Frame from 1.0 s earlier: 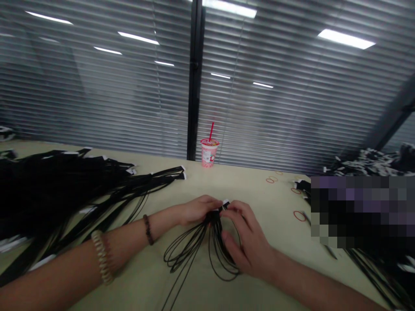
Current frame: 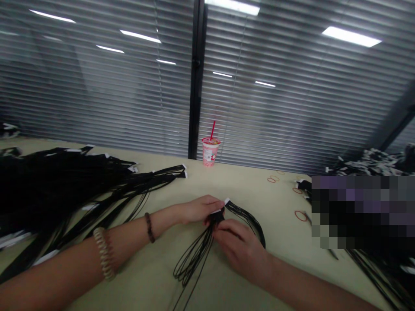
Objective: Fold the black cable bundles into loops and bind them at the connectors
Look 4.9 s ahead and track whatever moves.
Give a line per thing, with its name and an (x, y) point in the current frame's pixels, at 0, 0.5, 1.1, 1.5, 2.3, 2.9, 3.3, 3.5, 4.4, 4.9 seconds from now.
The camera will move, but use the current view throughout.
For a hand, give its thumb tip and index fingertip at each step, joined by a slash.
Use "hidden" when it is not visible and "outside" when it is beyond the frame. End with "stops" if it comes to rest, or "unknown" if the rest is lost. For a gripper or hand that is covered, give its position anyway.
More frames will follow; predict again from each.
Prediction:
black cable bundle with white connectors: (213, 237) (224, 236) (222, 238) (217, 237) (216, 238) (216, 239) (216, 238) (216, 238) (217, 241) (216, 242)
right hand: (222, 238)/(213, 237) (249, 188)/(247, 193) (299, 156)/(294, 155) (229, 225)/(230, 230) (231, 221)/(232, 227) (231, 222)/(232, 227) (230, 221)/(232, 227) (229, 222)/(230, 227) (228, 218)/(229, 226) (227, 218)/(225, 219)

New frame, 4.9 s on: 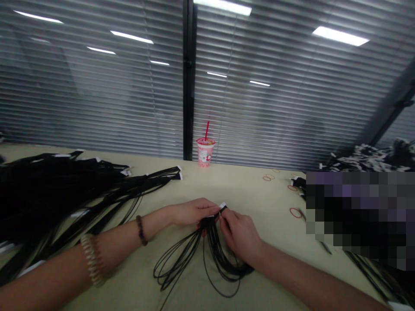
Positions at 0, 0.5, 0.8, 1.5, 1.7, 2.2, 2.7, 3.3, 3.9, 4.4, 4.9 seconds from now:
black cable bundle with white connectors: (211, 244) (211, 242) (210, 235) (210, 239) (211, 237) (217, 235) (218, 236) (215, 235) (213, 237) stops
left hand: (221, 209)/(214, 224) (218, 205)/(215, 220) (217, 199)/(214, 213) (221, 203)/(216, 219) (221, 204)/(218, 220) (220, 203)/(216, 219) (220, 204)/(215, 220) (220, 205)/(214, 222) stops
right hand: (222, 219)/(221, 220) (223, 220)/(221, 223) (226, 216)/(226, 212) (211, 244)/(207, 242) (219, 230)/(213, 228) (270, 166)/(269, 167) (264, 174)/(268, 181) (278, 169)/(279, 169) (221, 216)/(220, 225) (223, 219)/(222, 227) (221, 218)/(218, 226)

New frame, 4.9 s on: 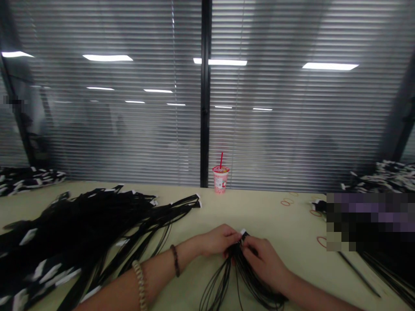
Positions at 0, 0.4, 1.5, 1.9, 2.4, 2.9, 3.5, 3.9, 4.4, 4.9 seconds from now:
black cable bundle with white connectors: (238, 270) (239, 267) (240, 268) (240, 267) (240, 267) (240, 267) (237, 274) (242, 280) (244, 274) (245, 270)
left hand: (245, 235)/(241, 251) (245, 234)/(240, 250) (243, 229)/(243, 246) (242, 229)/(244, 246) (244, 231)/(244, 248) (242, 231)/(242, 247) (246, 236)/(240, 251) (254, 252)/(243, 260) (232, 237)/(245, 240) (239, 244)/(247, 246)
right hand: (245, 246)/(243, 255) (245, 245)/(245, 256) (246, 242)/(246, 252) (247, 243)/(247, 251) (246, 240)/(246, 249) (245, 240)/(242, 247) (243, 236)/(241, 241) (247, 235)/(244, 238) (251, 233)/(247, 233) (253, 231)/(250, 228)

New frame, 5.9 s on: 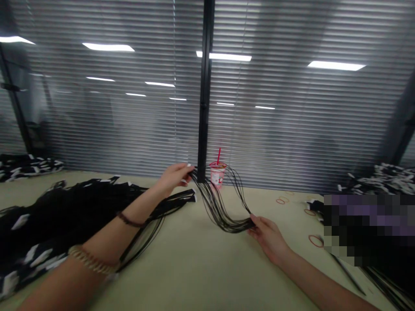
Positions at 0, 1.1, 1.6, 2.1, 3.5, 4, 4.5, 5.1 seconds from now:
black cable bundle with white connectors and loose ends: hidden hidden (388, 253) (382, 222) (230, 275) (211, 223) (193, 209) (197, 215)
right hand: (252, 215)/(251, 220) (329, 220)/(333, 215) (323, 214)/(333, 213) (341, 173)/(337, 174) (240, 235)/(238, 231) (239, 256)/(240, 247) (234, 243)/(235, 240) (240, 266)/(228, 246)

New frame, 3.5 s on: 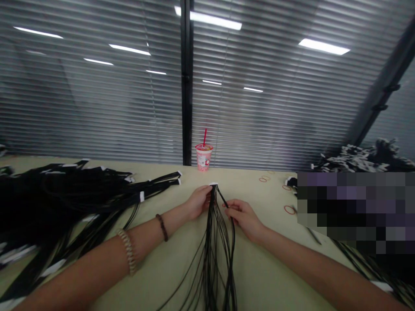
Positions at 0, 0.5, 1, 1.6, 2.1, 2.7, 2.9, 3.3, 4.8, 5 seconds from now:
black cable bundle with white connectors and loose ends: (215, 246) (196, 204) (177, 192) (181, 197) (178, 197) (175, 192) (173, 190) (174, 189) (183, 192) (176, 191)
left hand: (214, 189)/(215, 192) (176, 149)/(179, 150) (169, 138)/(172, 143) (187, 159)/(189, 147) (182, 152)/(186, 150) (180, 155)/(182, 149) (176, 155)/(180, 149) (177, 155)/(174, 163) unknown
right hand: (225, 212)/(223, 209) (224, 230)/(224, 223) (219, 219)/(220, 217) (224, 238)/(214, 223) (227, 229)/(215, 208) (227, 226)/(224, 198) (228, 222)/(229, 193) (229, 224)/(226, 196) (217, 249)/(210, 220) (216, 261)/(207, 229)

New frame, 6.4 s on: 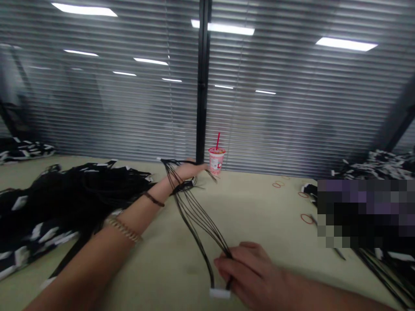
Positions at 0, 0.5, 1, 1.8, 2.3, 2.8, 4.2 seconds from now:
black cable bundle with white connectors and loose ends: (187, 202) (221, 191) (218, 171) (209, 206) (231, 226) (226, 229) (234, 237)
left hand: (205, 162)/(197, 163) (221, 197)/(220, 208) (212, 149)/(207, 137) (220, 160)/(224, 162) (251, 185)/(251, 187) (248, 185)/(243, 195) (250, 191)/(244, 192)
right hand: (231, 276)/(216, 262) (287, 167)/(278, 175) (349, 142)/(357, 162) (265, 209)/(258, 223) (258, 185)/(254, 196) (255, 188)/(250, 199) (254, 189)/(245, 196)

